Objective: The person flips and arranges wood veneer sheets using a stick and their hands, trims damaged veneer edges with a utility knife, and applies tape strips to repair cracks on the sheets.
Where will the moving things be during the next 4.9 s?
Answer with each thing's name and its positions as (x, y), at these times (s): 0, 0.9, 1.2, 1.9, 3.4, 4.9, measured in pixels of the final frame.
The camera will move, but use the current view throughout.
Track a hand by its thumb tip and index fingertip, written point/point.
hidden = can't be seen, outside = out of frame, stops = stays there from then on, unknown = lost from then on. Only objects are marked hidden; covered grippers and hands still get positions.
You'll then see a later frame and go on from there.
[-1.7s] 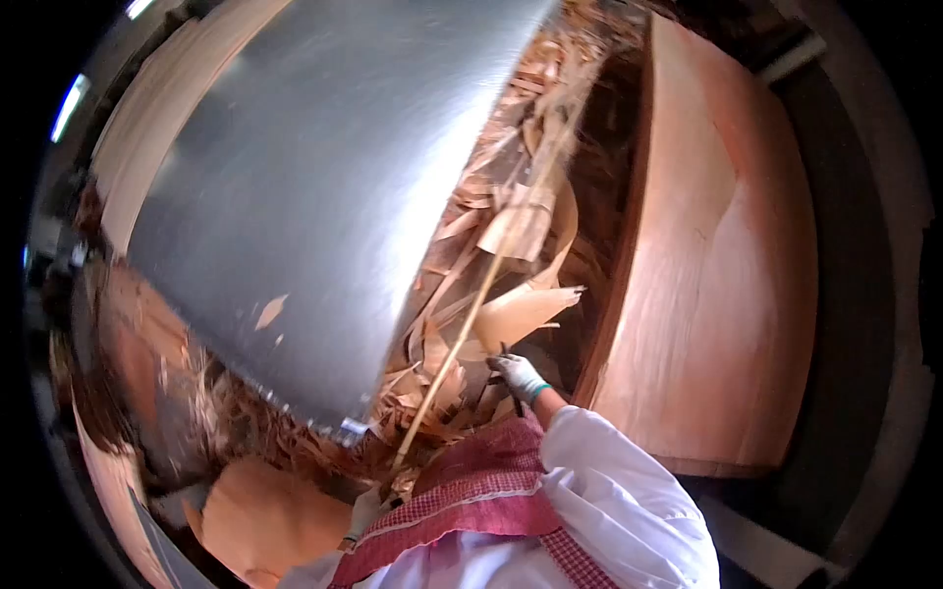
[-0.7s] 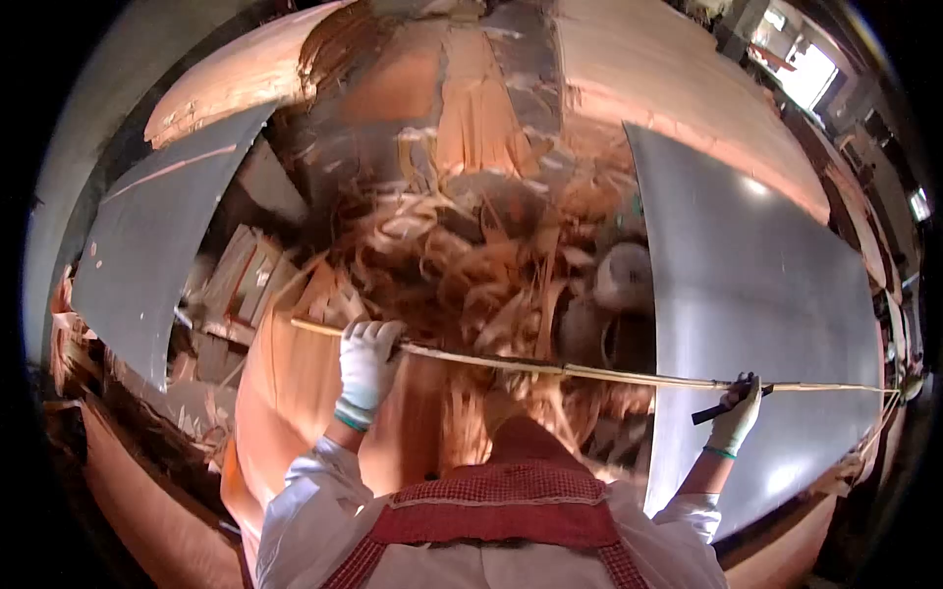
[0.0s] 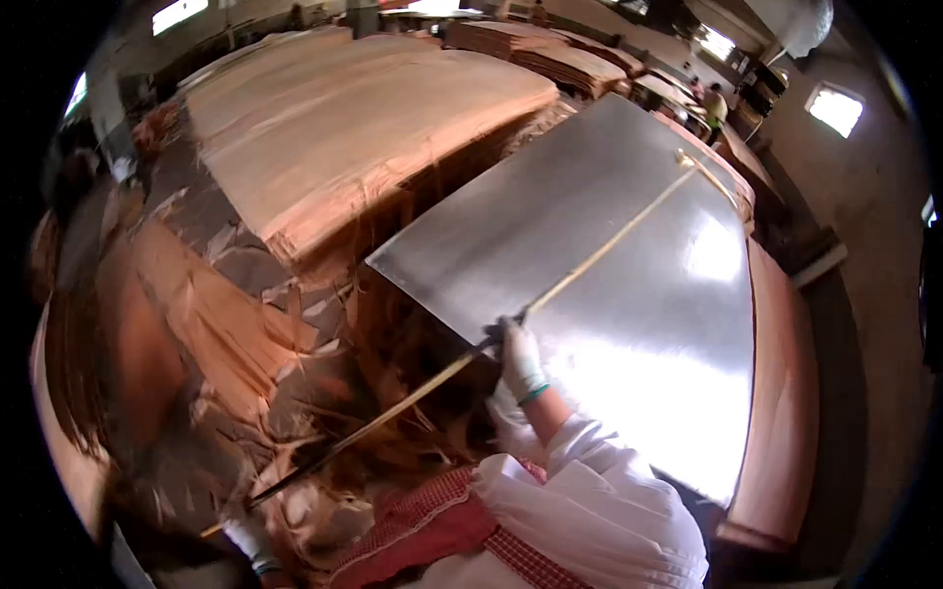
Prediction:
long bamboo stick: (508, 327) (290, 217) (254, 158) (268, 124) (215, 145) (220, 161)
black utility knife: (492, 339) (342, 193) (270, 203) (232, 146) (239, 117) (250, 136)
wide pale veneer sheet: (376, 118) (376, 118) (376, 118) (270, 113) (236, 112) (258, 110)
left hand: (245, 510)/(239, 501) (191, 319)/(192, 316) (179, 227)/(176, 231) (205, 181)/(206, 184) (196, 150)/(202, 155) (219, 142)/(220, 140)
right hand: (505, 316)/(498, 320) (344, 177)/(348, 181) (269, 199)/(267, 204) (229, 146)/(230, 148) (234, 121)/(235, 124) (249, 139)/(249, 140)

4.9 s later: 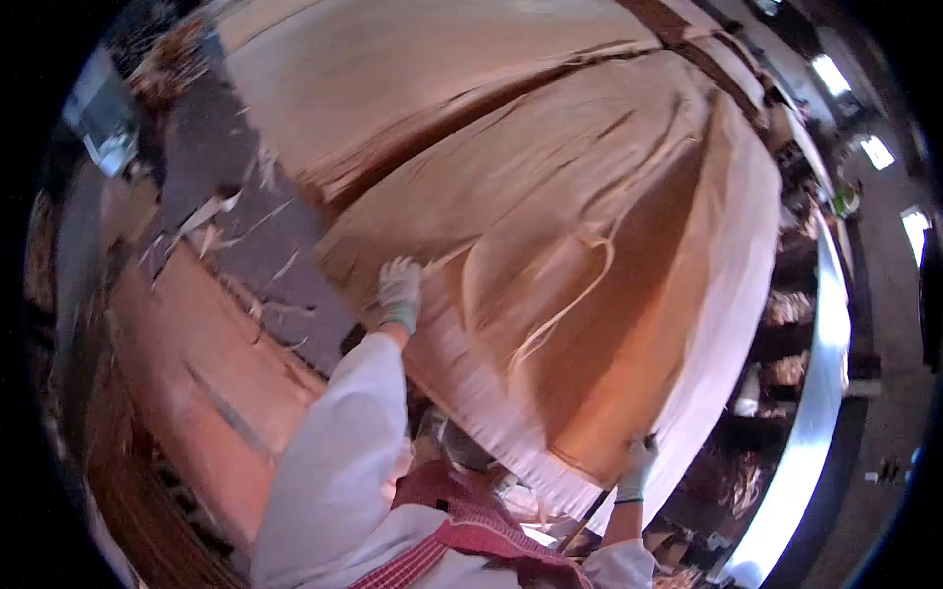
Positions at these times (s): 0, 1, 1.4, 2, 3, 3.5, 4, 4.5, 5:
long bamboo stick: (592, 511) (567, 540) outside hidden outside outside (810, 544) (805, 531) (807, 532)
black utility knife: (650, 440) (614, 460) (650, 541) hidden (784, 573) (792, 573) (790, 564) (775, 560) (774, 561)
wide pale veneer sheet: (619, 294) (652, 272) (705, 346) (769, 505) (829, 494) (820, 497) (811, 499) (804, 509) (802, 526)
torn veneer strip: hidden hidden hidden hidden (827, 505) (797, 537) (793, 551) (797, 539) (804, 549)
left hand: (419, 278)/(418, 267) (769, 401)/(764, 401) (782, 521)/(758, 534) outside (829, 542)/(834, 537) (729, 563)/(728, 561) (752, 562)/(752, 554) (759, 553)/(764, 543) (758, 560)/(758, 558)
right hand: (635, 432)/(633, 431) (610, 457)/(612, 461) (643, 536)/(635, 540) outside (780, 572)/(779, 573) (790, 570)/(789, 571) (788, 563)/(785, 565) (775, 559)/(774, 557) (773, 561)/(772, 561)

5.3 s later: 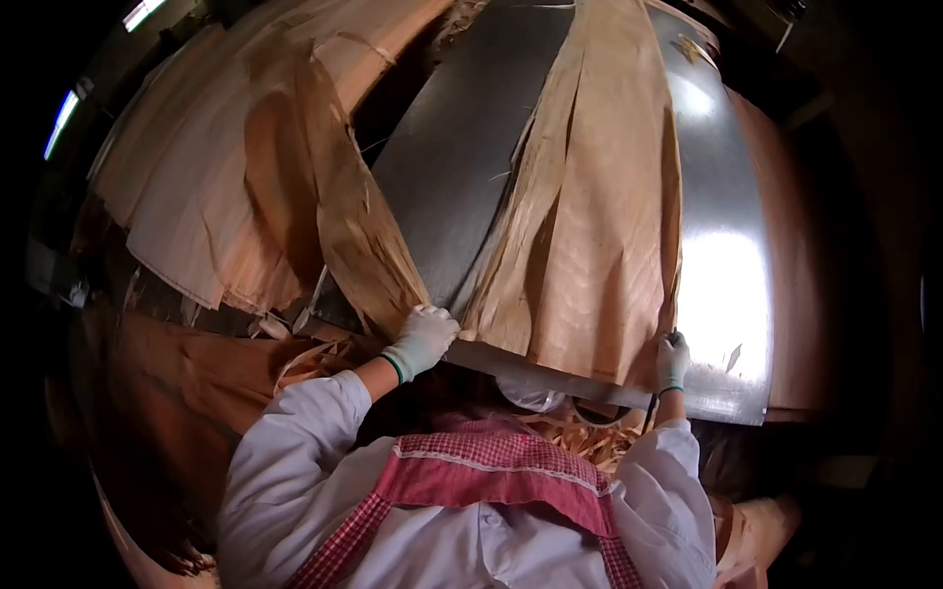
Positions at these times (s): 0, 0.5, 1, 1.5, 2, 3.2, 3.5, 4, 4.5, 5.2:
long bamboo stick: (678, 214) (685, 239) (685, 239) (715, 237) (694, 300) (713, 247) (705, 245) (695, 240) (694, 258) (591, 326)
black utility knife: (675, 339) (577, 349) (558, 364) (668, 363) (777, 386) (788, 420) (762, 417) (767, 414) (726, 412) (604, 397)
wide pale veneer sheet: (597, 206) (602, 230) (593, 201) (669, 223) (692, 252) (739, 261) (731, 263) (739, 277) (675, 228) (679, 287)
torn veneer strip: (332, 191) (358, 193) (285, 184) (506, 154) stops
left hand: (451, 334)/(448, 335) (473, 353)/(471, 339) (391, 421)/(386, 406) (595, 439)/(588, 422) (688, 427)/(687, 429) (640, 389)/(651, 404) (627, 381)/(632, 387) (619, 378)/(621, 385) (625, 404)/(626, 419) (507, 507)/(497, 501)
right hand: (663, 336)/(665, 340) (550, 372)/(578, 338) (550, 371)/(561, 353) (660, 367)/(650, 365) (773, 377)/(770, 374) (788, 411)/(785, 414) (762, 406)/(761, 407) (765, 410)/(765, 414) (762, 408)/(765, 413) (599, 376)/(583, 364)

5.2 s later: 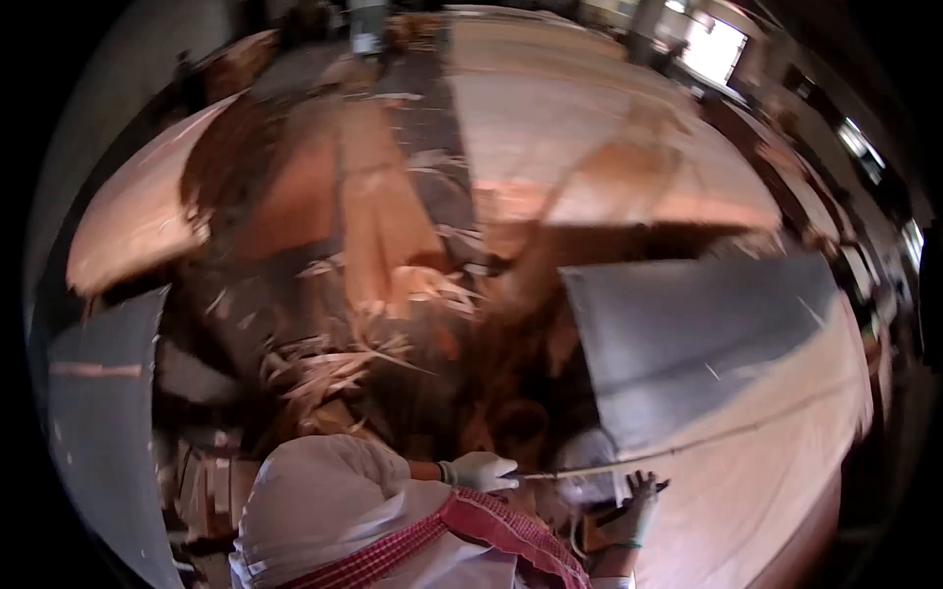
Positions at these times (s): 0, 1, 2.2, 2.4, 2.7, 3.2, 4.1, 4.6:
long bamboo stick: (685, 448) (443, 178) (311, 125) (293, 127) (261, 149) (250, 147) (272, 212) (275, 201)
black utility knife: (637, 499) (435, 206) (293, 148) (278, 144) (269, 147) (275, 165) (285, 195) (281, 196)
left hand: (514, 486)/(507, 478) (314, 310)/(311, 313) (244, 246)/(243, 253) (238, 243)/(237, 249) (226, 189)/(227, 197) (238, 176)/(237, 182) (259, 248)/(257, 251) (259, 250)/(258, 254)
right hand: (658, 479)/(647, 471) (432, 193)/(428, 196) (297, 128)/(296, 133) (277, 130)/(276, 133) (263, 146)/(266, 150) (269, 193)/(277, 200) (285, 197)/(287, 197) (281, 197)/(282, 196)

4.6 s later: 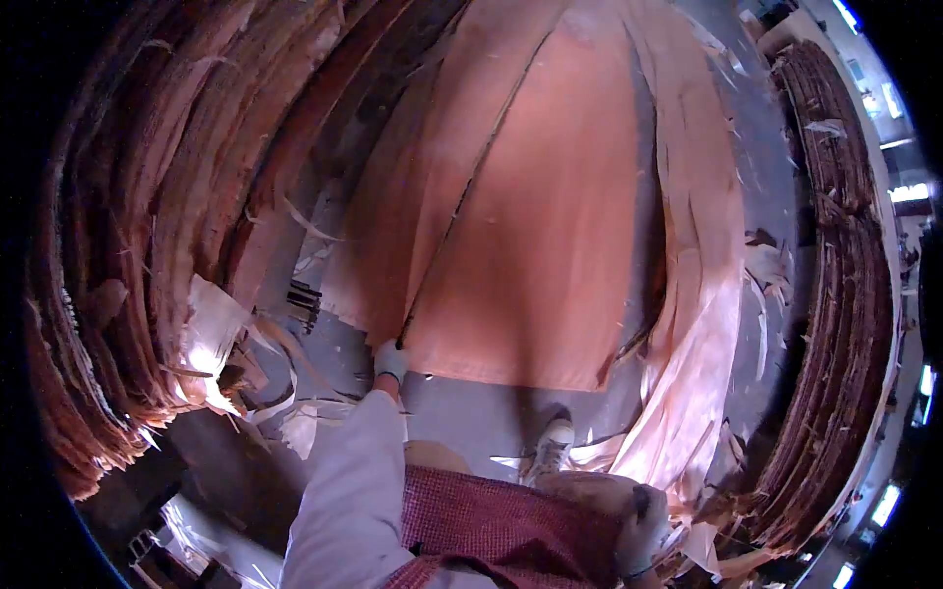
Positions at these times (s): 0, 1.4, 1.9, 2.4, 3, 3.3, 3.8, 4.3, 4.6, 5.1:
long bamboo stick: (473, 180) hidden (314, 587) hidden hidden hidden hidden hidden hidden hidden
black utility knife: (641, 504) outside hidden hidden hidden hidden hidden hidden hidden hidden
reddish-orange veneer sheet: (523, 206) (538, 96) (506, 195) (372, 282) (648, 396) (782, 493) (803, 548) outside outside outside
right hand: (634, 500)/(639, 492) outside unknown

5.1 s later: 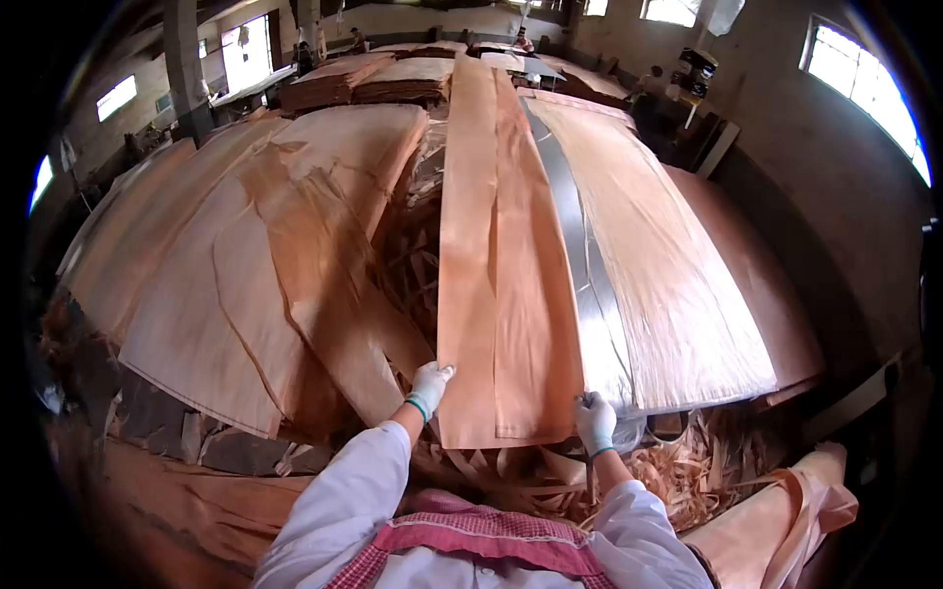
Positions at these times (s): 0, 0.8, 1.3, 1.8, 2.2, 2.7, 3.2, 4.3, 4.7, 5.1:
long bamboo stick: hidden hidden hidden (624, 254) (644, 243) (684, 267) (655, 243) stops
black utility knife: (585, 401) (583, 387) (584, 415) (651, 421) (663, 387) (688, 377) (660, 388) (665, 389) (663, 393) (669, 369)
reddish-orange veneer sheet: (504, 265) (509, 248) (522, 251) (558, 258) (559, 262) (561, 295) (570, 305) (553, 295) (544, 266) (530, 273)
left hand: (452, 367)/(452, 370) (466, 349)/(456, 359) (470, 338)/(455, 331) (470, 340)/(453, 331) (469, 342)/(453, 332) (457, 361)/(451, 355) (458, 363)/(452, 354) (457, 360)/(447, 354) (464, 360)/(449, 354) (428, 373)/(411, 361)
right hand: (578, 398)/(585, 404) (576, 384)/(583, 389) (581, 416)/(590, 417) (644, 421)/(649, 424) (654, 383)/(660, 388) (684, 374)/(693, 376) (652, 388)/(655, 392) (652, 394)/(653, 393) (650, 393)/(653, 394) (662, 364)/(665, 368)

